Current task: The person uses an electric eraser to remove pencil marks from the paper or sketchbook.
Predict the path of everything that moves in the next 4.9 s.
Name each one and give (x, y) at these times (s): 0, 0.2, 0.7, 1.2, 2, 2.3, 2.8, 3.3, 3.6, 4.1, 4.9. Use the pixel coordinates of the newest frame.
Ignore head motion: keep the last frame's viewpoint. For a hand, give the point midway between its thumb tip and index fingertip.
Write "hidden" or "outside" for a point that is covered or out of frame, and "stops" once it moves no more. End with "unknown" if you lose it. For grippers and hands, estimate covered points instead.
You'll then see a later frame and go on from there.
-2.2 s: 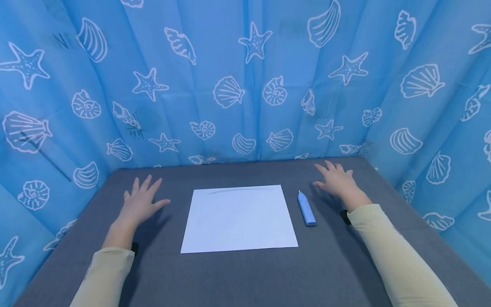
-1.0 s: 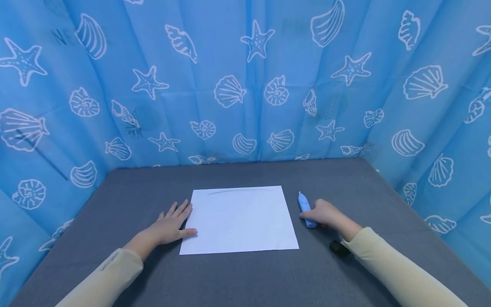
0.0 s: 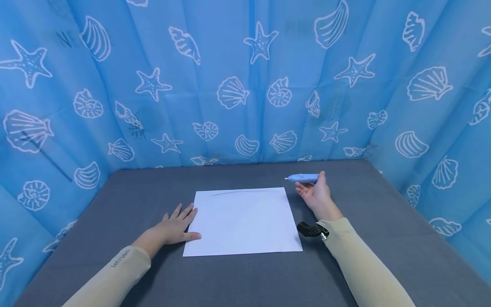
light blue electric eraser: (303, 178) (302, 179) (295, 177) (298, 182) (297, 182) stops
right hand: (321, 175) (308, 172) (297, 175) (292, 184) (293, 184) (292, 185) stops

